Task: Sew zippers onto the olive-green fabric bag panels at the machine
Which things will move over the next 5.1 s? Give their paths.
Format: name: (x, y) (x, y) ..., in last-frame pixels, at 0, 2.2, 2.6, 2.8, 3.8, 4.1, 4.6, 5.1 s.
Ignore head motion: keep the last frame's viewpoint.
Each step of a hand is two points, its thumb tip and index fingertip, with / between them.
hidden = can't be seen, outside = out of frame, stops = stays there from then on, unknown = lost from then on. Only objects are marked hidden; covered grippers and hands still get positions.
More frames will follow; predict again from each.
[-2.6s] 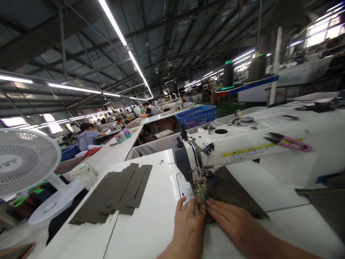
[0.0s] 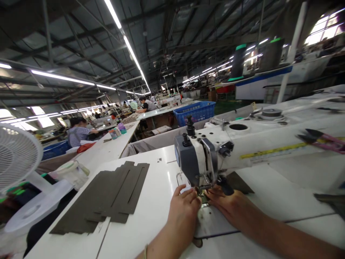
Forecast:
olive-green bag panel with gold zipper: (231, 186) (257, 232) (260, 223) (261, 222) (255, 215) (255, 214) (256, 213) (268, 224)
left hand: (200, 203)/(203, 205) (205, 214)/(211, 212) (205, 206)/(210, 210) (205, 205)/(209, 208) (204, 198)/(206, 204) (202, 197)/(205, 203) (204, 199)/(206, 203) (198, 216)/(199, 199)
right hand: (214, 199)/(207, 204) (237, 177)/(241, 181) (219, 205)/(208, 201) (217, 204)/(208, 203) (213, 198)/(206, 201) (214, 197)/(204, 200) (213, 197)/(208, 203) (219, 219)/(225, 189)

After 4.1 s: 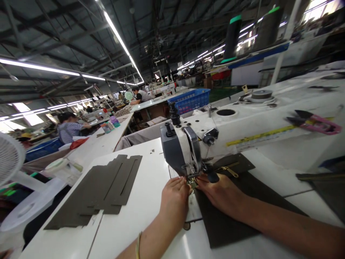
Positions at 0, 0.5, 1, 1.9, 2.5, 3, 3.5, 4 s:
olive-green bag panel with gold zipper: (238, 197) (240, 196) (250, 205) (270, 235) (275, 221) (293, 248) (300, 255) (289, 246)
pink thread snips: (315, 123) (315, 123) (315, 123) (315, 123) (315, 123) (315, 123) (275, 183) (243, 232)
left hand: (190, 186)/(193, 191) (192, 187)/(194, 190) (186, 203)/(188, 187) (204, 236)/(209, 208) (189, 203)/(192, 194) (232, 246)/(227, 211) (209, 223)/(219, 234) (209, 224)/(219, 233)
right hand: (202, 184)/(193, 187) (200, 184)/(196, 190) (205, 204)/(213, 175) (217, 241)/(224, 200) outside/(253, 216) outside/(319, 165) outside/(294, 180) (241, 240)/(242, 239)

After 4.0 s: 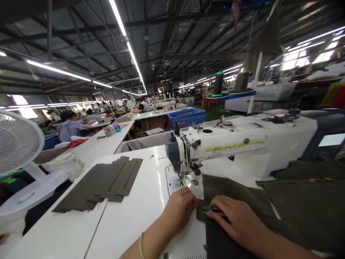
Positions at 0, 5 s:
olive-green bag panel with gold zipper: (237, 212) (249, 234)
pink thread snips: (215, 211) (261, 145)
left hand: (193, 204)/(199, 209) outside
right hand: (211, 210)/(213, 213) outside

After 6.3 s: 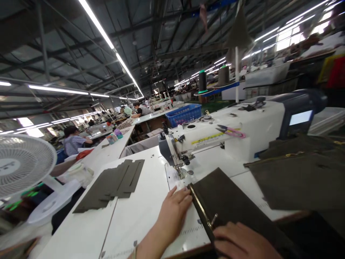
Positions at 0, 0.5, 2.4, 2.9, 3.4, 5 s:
olive-green bag panel with gold zipper: (226, 209) (215, 193) hidden hidden (205, 189) (175, 179)
olive slotted fabric strip: hidden hidden hidden hidden (138, 176) (144, 188)
left hand: (192, 203)/(196, 195) (214, 221)/(192, 178) unknown
right hand: (220, 226)/(215, 228) (211, 164)/(214, 165) unknown

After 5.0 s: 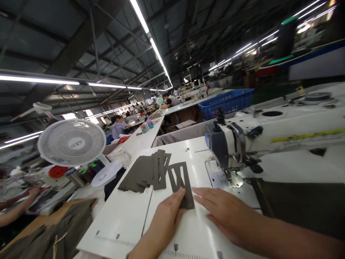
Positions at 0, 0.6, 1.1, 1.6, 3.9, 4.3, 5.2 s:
olive-green bag panel with gold zipper: (299, 209) (299, 209) (322, 221) (340, 231) hidden outside (274, 177)
olive slotted fabric strip: (183, 186) (192, 182) (201, 198) (212, 218) (255, 204) (262, 217) (248, 193)
olive slotted fabric strip: (176, 180) (167, 171) stops
left hand: (181, 208)/(185, 190) (164, 187)/(171, 188) unknown
right hand: (215, 216)/(195, 201) (200, 200)/(190, 193) unknown

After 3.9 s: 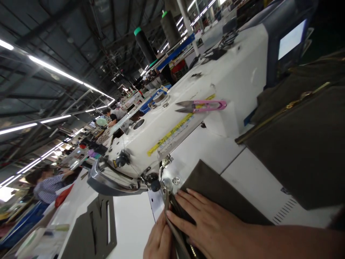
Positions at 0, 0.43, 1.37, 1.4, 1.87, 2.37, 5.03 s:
olive-green bag panel with gold zipper: hidden hidden (140, 229) (140, 227) (140, 223) (140, 231) (170, 234)
olive slotted fabric strip: (177, 227) (186, 238) (170, 215) (170, 214) (170, 215) (171, 215) (168, 218)
left hand: (167, 235)/(172, 215) (169, 243)/(177, 223) (160, 217)/(166, 207) (160, 217)/(166, 207) (157, 219)/(166, 209) (161, 216)/(167, 205) (181, 237)/(177, 243)
right hand: (185, 245)/(168, 215) (192, 236)/(167, 219) (183, 211)/(157, 208) (183, 212)/(158, 209) (184, 213)/(161, 209) (183, 213)/(158, 205) unknown

